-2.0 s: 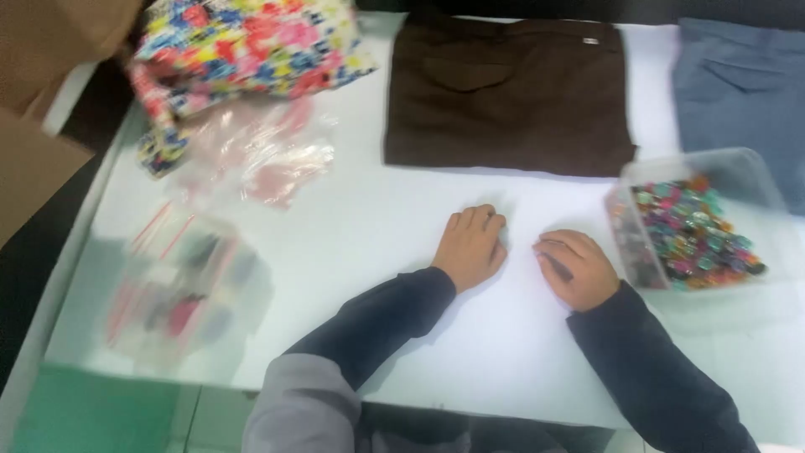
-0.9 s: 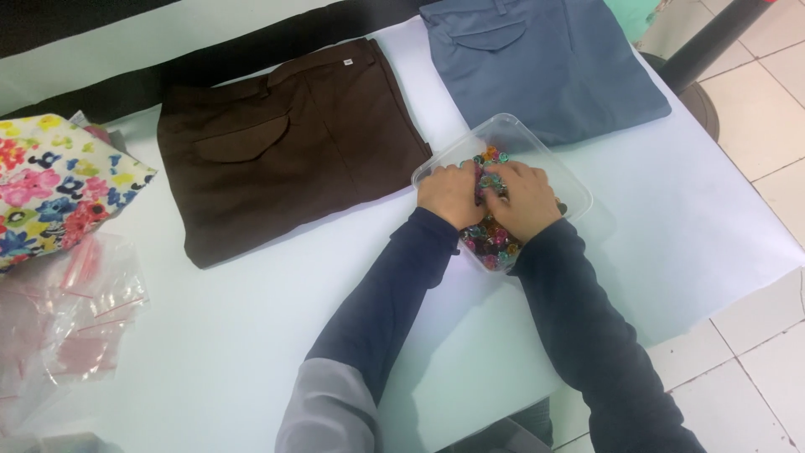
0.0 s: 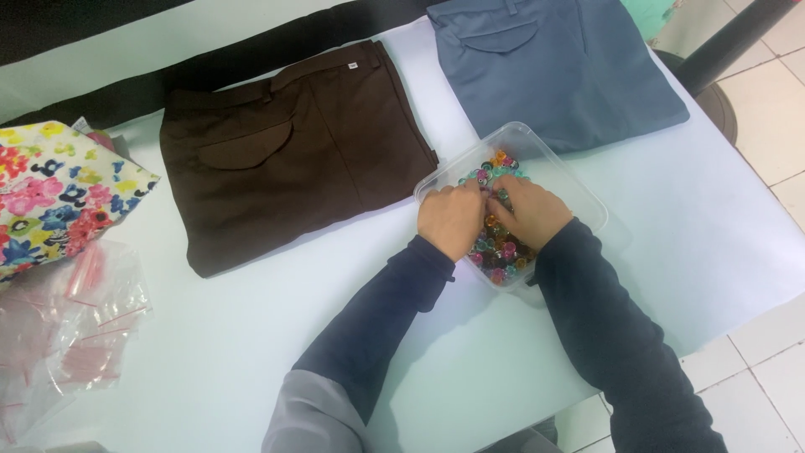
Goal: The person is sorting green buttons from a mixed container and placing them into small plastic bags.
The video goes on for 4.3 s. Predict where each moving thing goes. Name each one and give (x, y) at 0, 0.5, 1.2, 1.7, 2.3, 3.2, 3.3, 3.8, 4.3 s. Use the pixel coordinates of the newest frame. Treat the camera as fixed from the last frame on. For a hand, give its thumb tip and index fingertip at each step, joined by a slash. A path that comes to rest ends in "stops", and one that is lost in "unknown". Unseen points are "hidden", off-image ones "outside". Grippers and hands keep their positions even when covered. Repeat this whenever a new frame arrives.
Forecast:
left hand: (478, 194)/(467, 201) (484, 201)/(483, 171) (480, 202)/(476, 165) (478, 197)/(472, 186) (475, 193)/(473, 188) (482, 201)/(478, 172) (483, 204)/(474, 188) (482, 204)/(473, 200) (492, 203)/(475, 196)
right hand: (494, 203)/(497, 188) (504, 196)/(499, 167) (513, 192)/(498, 181) (521, 196)/(496, 184) (514, 191)/(494, 171) (496, 210)/(496, 173) (494, 212)/(495, 178) (513, 211)/(502, 195) (510, 192)/(502, 178)

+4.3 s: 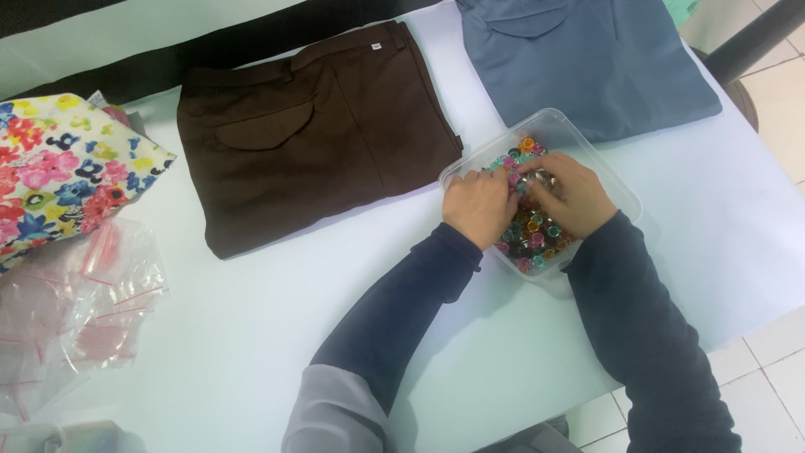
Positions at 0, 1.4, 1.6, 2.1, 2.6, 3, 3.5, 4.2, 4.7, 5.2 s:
translucent green button: hidden hidden hidden hidden hidden hidden (516, 176) hidden hidden (377, 254)
left hand: (512, 194)/(494, 187) (539, 236)/(515, 167) (535, 239)/(514, 173) (500, 202)/(496, 181) (499, 186)/(497, 157) (510, 210)/(499, 200) (512, 183)/(517, 166) (459, 250)/(463, 231) (383, 272)/(379, 267) (378, 269)/(371, 255)
right hand: (532, 184)/(524, 169) (557, 163)/(534, 152) (561, 164)/(546, 158) (545, 190)/(521, 166) (537, 169)/(535, 142) (545, 167)/(528, 172) (543, 182)/(528, 171) (462, 240)/(468, 246) (393, 269)/(389, 265) (379, 259)/(374, 247)

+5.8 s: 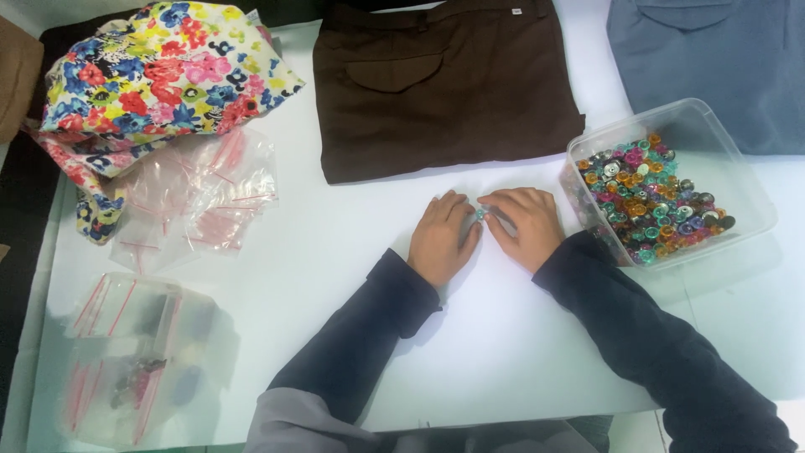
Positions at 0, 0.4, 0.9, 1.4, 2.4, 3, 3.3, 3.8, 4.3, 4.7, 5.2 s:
left hand: (479, 226)/(470, 212) (477, 225)/(470, 204) (540, 239)/(552, 212) (602, 229)/(601, 196) (608, 199)/(620, 183) (622, 204)/(626, 179) (619, 209)/(622, 195) (617, 219)/(618, 205) (641, 194)/(644, 171) (640, 203)/(645, 173) (643, 198)/(646, 181)
right hand: (486, 216)/(481, 202) (487, 232)/(494, 192) (629, 176)/(659, 147) (619, 194)/(622, 173) (663, 159)/(642, 152) (681, 167)/(666, 126) (679, 168)/(677, 129) (631, 210)/(635, 194) (641, 180)/(648, 160) (633, 185)/(650, 154) (635, 186)/(657, 148)

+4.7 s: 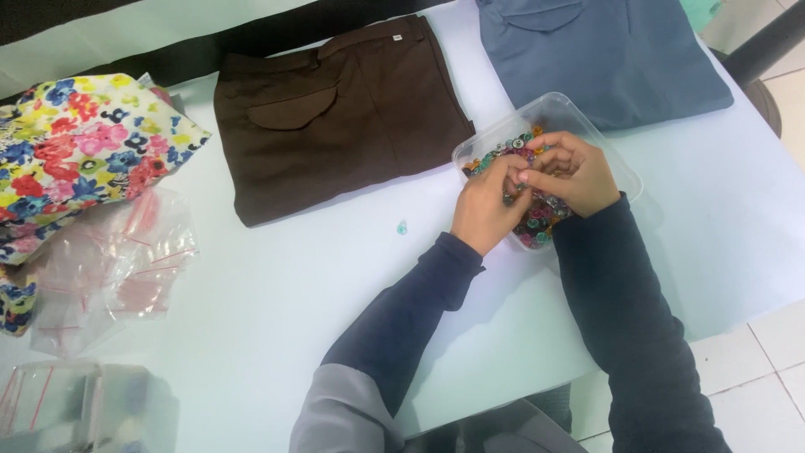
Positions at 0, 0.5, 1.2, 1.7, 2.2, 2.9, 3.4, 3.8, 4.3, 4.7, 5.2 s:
left hand: (528, 193)/(524, 165) (524, 188)/(520, 174) (364, 237)/(355, 222) (377, 243)/(371, 234) (375, 241)/(370, 233) (374, 243)/(366, 224) (447, 236)/(444, 220) (495, 189)/(495, 167) (492, 196)/(491, 185) (496, 187)/(495, 178) (513, 181)/(506, 163)
right hand: (522, 177)/(530, 147) (521, 178)/(531, 142) (392, 236)/(386, 215) (401, 238)/(389, 227) (396, 234)/(391, 220) (406, 240)/(397, 219) (506, 179)/(498, 156) (509, 216)/(495, 170) (515, 197)/(510, 186) (518, 168)/(521, 168) (513, 170)/(529, 160)

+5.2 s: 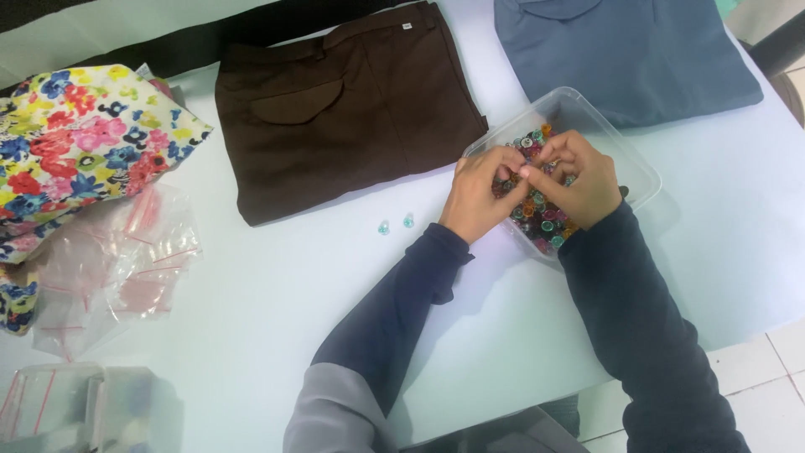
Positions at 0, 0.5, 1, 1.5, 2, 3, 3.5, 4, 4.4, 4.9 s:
translucent green button: hidden hidden (378, 247) (349, 242) (356, 245) stops
left hand: (528, 182)/(521, 163) (486, 196)/(487, 189) (378, 253)/(373, 245) (351, 250)/(349, 238) (356, 252)/(355, 240) (356, 253)/(358, 239) (356, 254)/(357, 234) (457, 263)/(457, 244) (536, 207)/(516, 182) (523, 206)/(508, 180)
right hand: (527, 170)/(545, 159) (491, 203)/(486, 190) (414, 260)/(406, 242) (378, 249)/(373, 228) (380, 246)/(376, 229) (406, 234)/(395, 217) (404, 239)/(393, 215) (480, 226)/(480, 212) (551, 162)/(548, 145) (524, 199)/(526, 162)

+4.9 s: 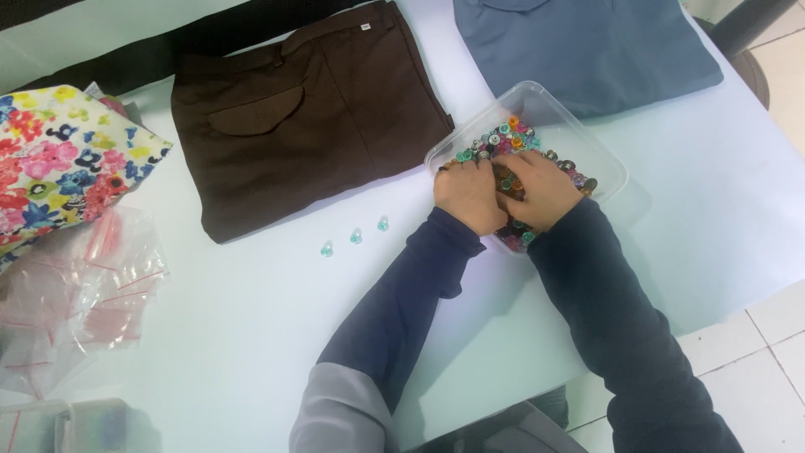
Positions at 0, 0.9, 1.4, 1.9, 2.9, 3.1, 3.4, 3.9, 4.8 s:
translucent green button: hidden hidden hidden (494, 165) (366, 253) (342, 270) (313, 266) (316, 263) (308, 259)
left hand: (494, 204)/(478, 178) (504, 176)/(493, 180) (504, 183)/(498, 163) (510, 183)/(500, 152) (413, 254)/(402, 250) (348, 274)/(338, 266) (313, 274)/(310, 260) (311, 266)/(314, 261) (304, 263)/(301, 253)
right hand: (496, 197)/(496, 159) (526, 151)/(513, 135) (521, 155)/(516, 140) (512, 165)/(511, 150) (402, 257)/(396, 236) (374, 273)/(360, 255) (348, 259)/(335, 234) (348, 260)/(336, 234) (370, 246)/(362, 225)

